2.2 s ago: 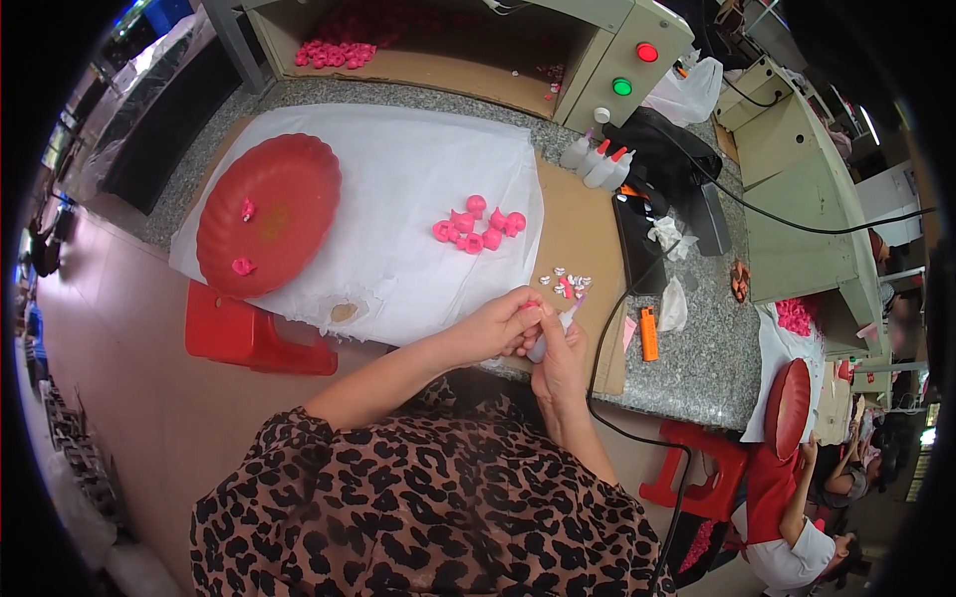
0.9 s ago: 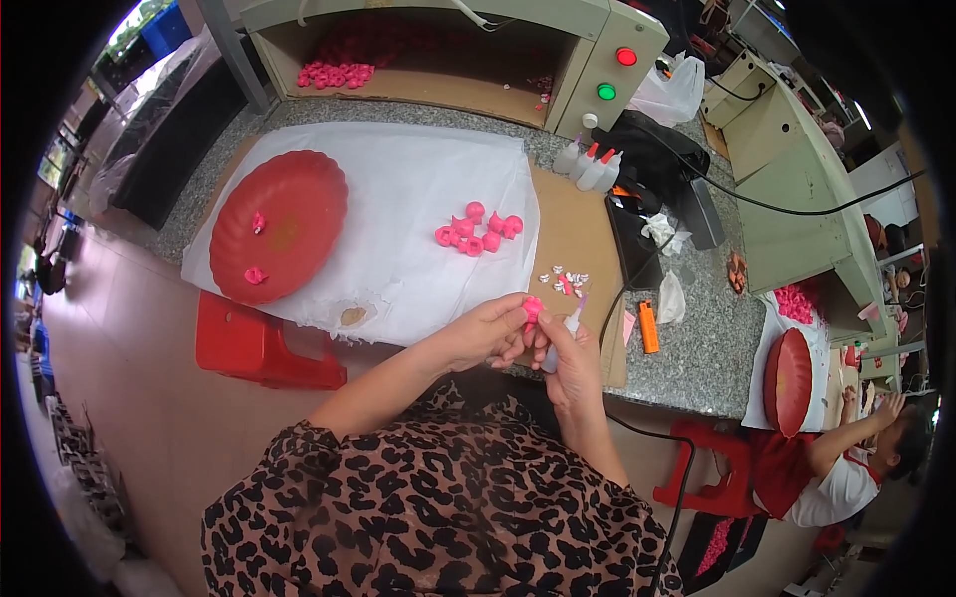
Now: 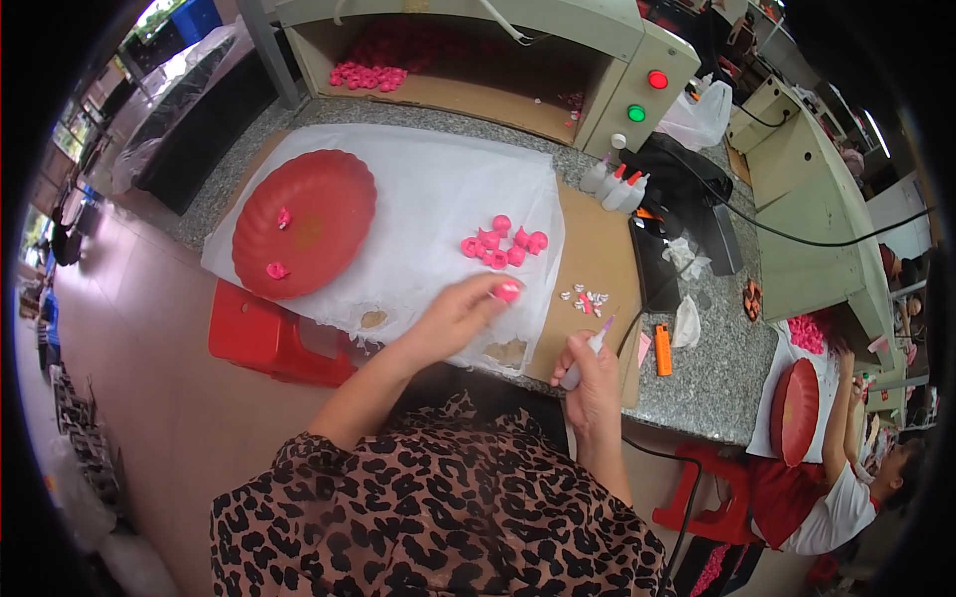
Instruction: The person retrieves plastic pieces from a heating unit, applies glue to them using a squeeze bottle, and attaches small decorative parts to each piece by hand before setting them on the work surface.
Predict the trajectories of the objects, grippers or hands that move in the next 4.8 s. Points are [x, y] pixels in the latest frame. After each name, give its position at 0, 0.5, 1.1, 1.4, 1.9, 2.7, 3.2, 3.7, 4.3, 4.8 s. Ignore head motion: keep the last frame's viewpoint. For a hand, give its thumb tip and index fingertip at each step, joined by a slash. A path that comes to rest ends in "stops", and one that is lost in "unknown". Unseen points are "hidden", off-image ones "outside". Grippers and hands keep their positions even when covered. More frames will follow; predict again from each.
translucent glue squeeze bottle: [584, 360] [582, 347] [580, 330] [592, 322] [629, 327] [599, 360] stops
pink plastic piece: [506, 291] [345, 193] stops
pink plastic piece: [471, 246] [471, 246] [538, 319] [545, 320] [552, 290] [539, 314] stops
left hand: [506, 303]/[515, 292] [457, 256]/[454, 228] [547, 335]/[545, 323] [561, 321]/[577, 320] [562, 307]/[563, 298] [543, 325]/[546, 312] stops
right hand: [577, 340]/[574, 346] [591, 336]/[582, 327] [591, 325]/[568, 315] [605, 314]/[583, 310] [648, 329]/[631, 314] [594, 356]/[605, 352] [588, 357]/[598, 352] [584, 359]/[598, 354] [583, 358]/[596, 353] [591, 353]/[604, 349]

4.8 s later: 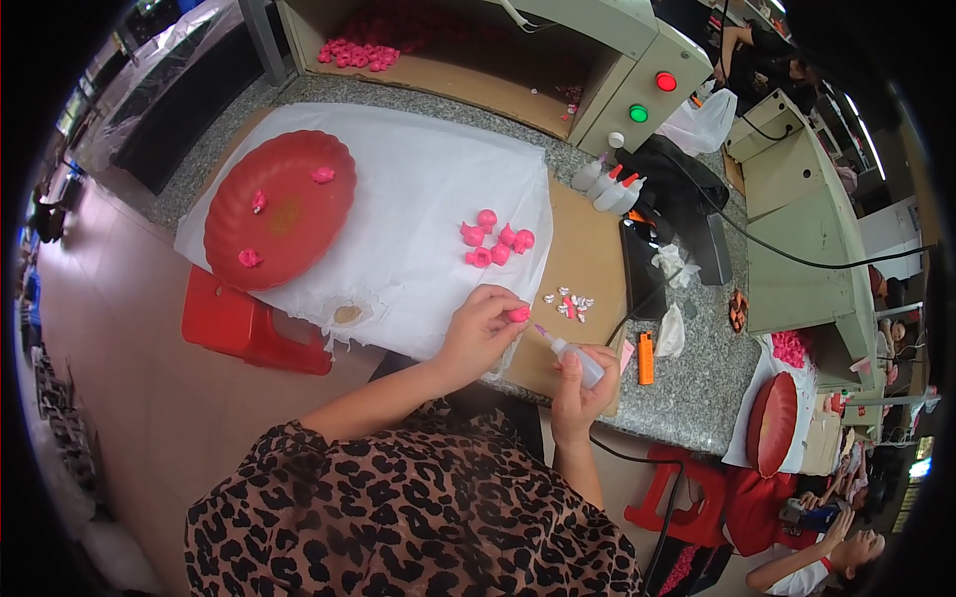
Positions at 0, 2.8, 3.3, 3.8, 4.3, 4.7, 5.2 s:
right hand: [573, 358]/[586, 355] [589, 347]/[597, 344] [588, 350]/[596, 347] [585, 353]/[593, 352] [582, 356]/[592, 353] [582, 356]/[591, 353] [574, 361]/[585, 358]

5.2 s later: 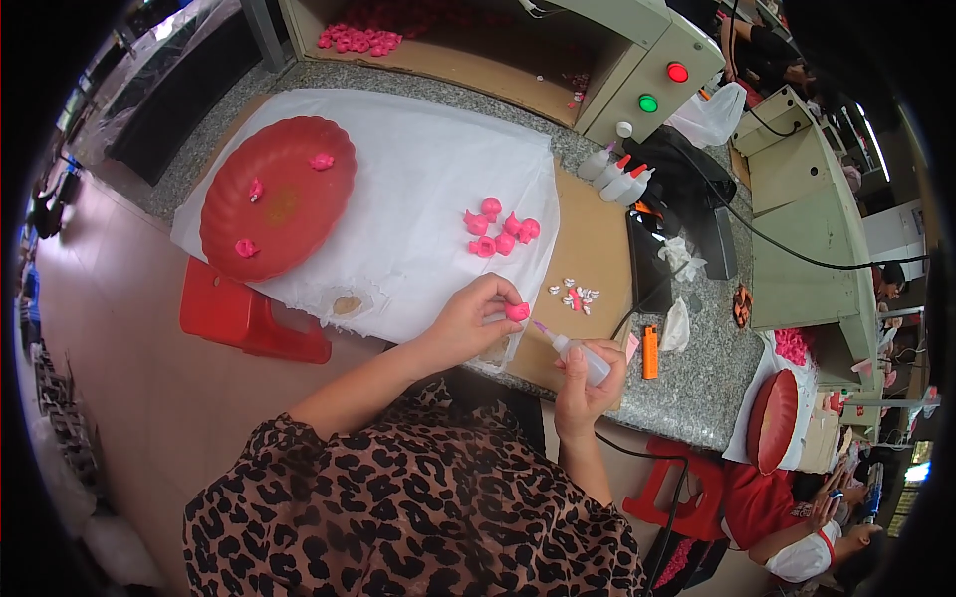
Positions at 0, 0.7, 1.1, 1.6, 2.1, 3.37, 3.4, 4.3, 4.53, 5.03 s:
translucent glue squeeze bottle: [583, 360] [574, 351] [569, 340] [626, 352] [601, 325] [585, 351] [585, 351] [572, 358] [570, 360] [560, 362]
pink plastic piece: [517, 312] [505, 308] [500, 299] [532, 314] [530, 320] [535, 324] [535, 324] [539, 327] [545, 329] [537, 334]
small white decorative part: hidden hidden hidden hidden [586, 307] [549, 324] [550, 324] [548, 330] hidden hidden
left hand: [520, 328]/[520, 307] [509, 328]/[505, 307] [507, 321]/[500, 301] [533, 330]/[527, 317] [530, 341]/[523, 326] [534, 331]/[544, 318] [535, 332]/[544, 318] [535, 328]/[545, 317] [542, 335]/[552, 319] [546, 339]/[562, 340]
right hand: [579, 354]/[590, 351] [574, 350]/[583, 343] [574, 349]/[576, 318] [618, 335]/[620, 326] [592, 316]/[597, 312] [557, 332]/[558, 328] [557, 332]/[558, 328] [561, 330]/[555, 321] [562, 330]/[551, 329] [559, 335]/[547, 331]

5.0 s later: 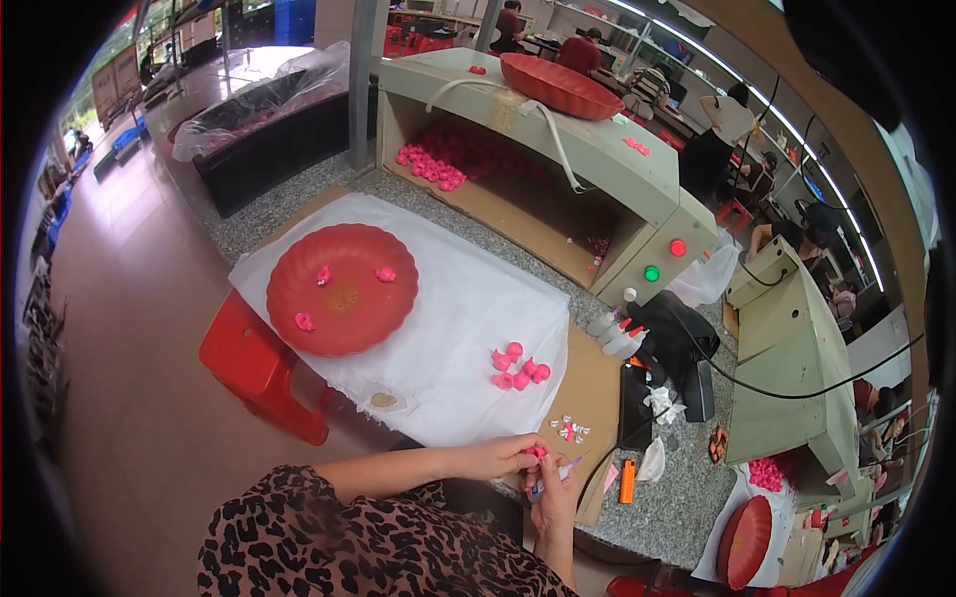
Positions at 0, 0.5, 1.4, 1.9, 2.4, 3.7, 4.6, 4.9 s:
translucent glue squeeze bottle: [550, 481] [547, 479] [542, 474] [542, 473] [544, 474] [539, 467] [582, 459] [573, 476]
pink plastic piece: [536, 452] [537, 451] [535, 444] [533, 443] [532, 444] [357, 332] stops
pink plastic piece: [503, 381] [503, 381] [503, 381] [503, 381] [503, 381] [503, 381] [529, 427] [526, 426]
left hand: [541, 459]/[554, 463] [542, 461]/[546, 464] [534, 448]/[541, 458] [535, 454]/[537, 461] [538, 450]/[542, 456] [479, 366]/[484, 345] [530, 442]/[536, 425] [524, 440]/[529, 426]
right hand: [552, 458]/[542, 455] [548, 457]/[538, 462] [544, 453]/[532, 454] [543, 452]/[528, 455] [549, 449]/[533, 455] [554, 453]/[539, 446] [588, 461]/[582, 454] [571, 474]/[580, 468]

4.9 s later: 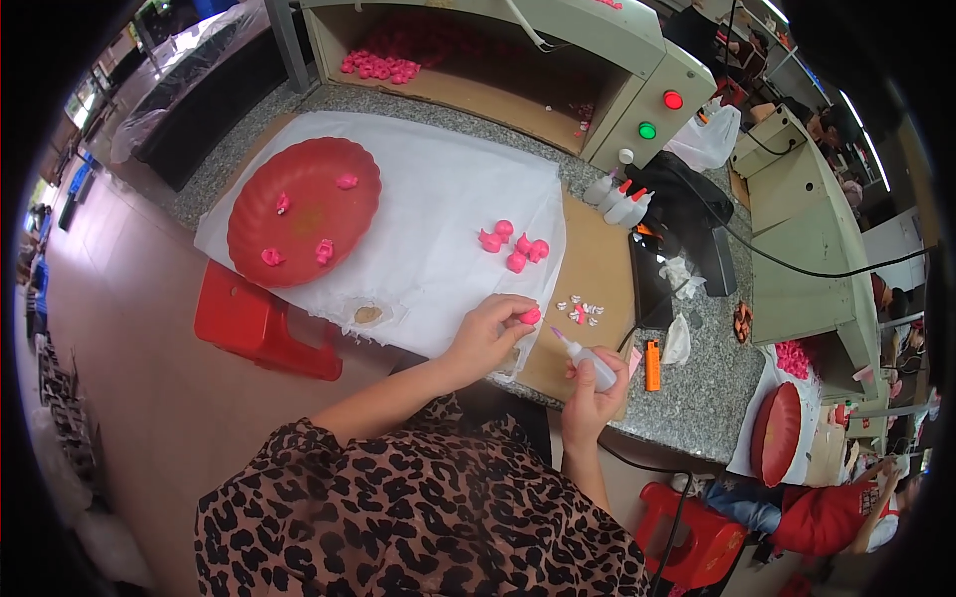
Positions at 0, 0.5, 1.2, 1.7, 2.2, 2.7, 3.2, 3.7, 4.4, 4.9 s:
right hand: [588, 365]/[597, 357] [573, 368]/[587, 363] [573, 365]/[588, 362] [580, 362]/[591, 358] [583, 360]/[593, 357] [603, 352]/[607, 348] [590, 353]/[600, 350] stops

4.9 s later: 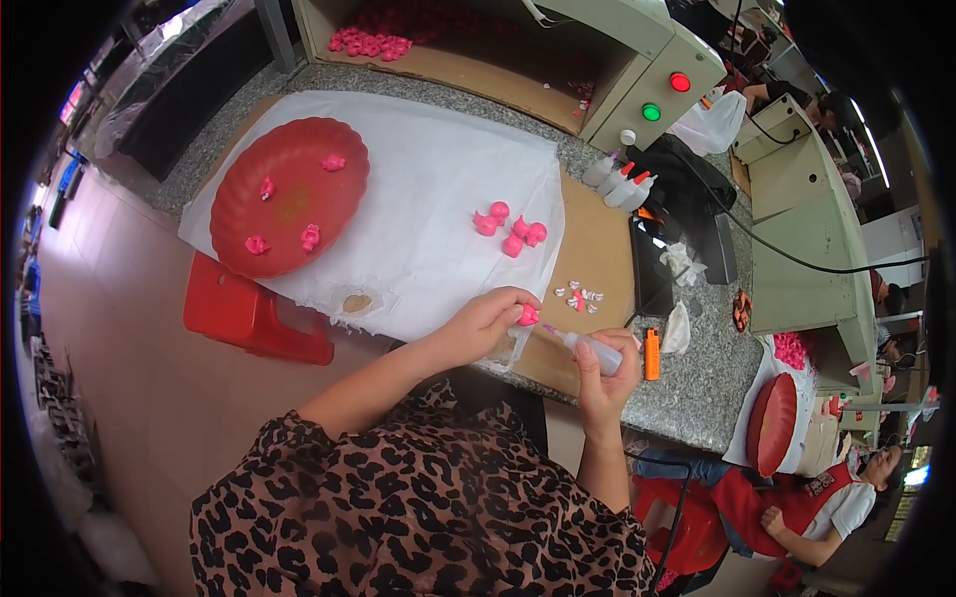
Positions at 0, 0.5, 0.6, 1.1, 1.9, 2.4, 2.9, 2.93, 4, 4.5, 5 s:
translucent glue squeeze bottle: [593, 352] [592, 353] [593, 352] [591, 354] [600, 348] [624, 344] [620, 321] [617, 320] [573, 343] [576, 346] [558, 361]
pink plastic piece: [527, 315] [526, 313] [526, 312] [526, 311] [524, 310] [519, 303] [532, 310] [531, 311] [528, 317] [532, 318] [539, 332]
small white decorative part: hidden hidden hidden hidden hidden hidden [589, 307] [590, 307] [542, 318] [544, 321] hidden
left hand: [524, 313]/[537, 309] [522, 311]/[535, 307] [523, 312]/[536, 308] [523, 322]/[531, 308] [523, 327]/[524, 310] [525, 323]/[517, 310] [531, 316]/[531, 311] [531, 316]/[534, 308] [532, 326]/[541, 315] [534, 322]/[542, 311] [546, 343]/[566, 334]
right hand: [585, 348]/[597, 346] [584, 350]/[594, 348] [587, 348]/[595, 346] [587, 349]/[595, 347] [599, 349]/[604, 339] [637, 349]/[628, 327] [603, 316]/[605, 310] [601, 314]/[604, 310] [550, 325]/[547, 323] [556, 328]/[550, 323] [554, 336]/[543, 331]

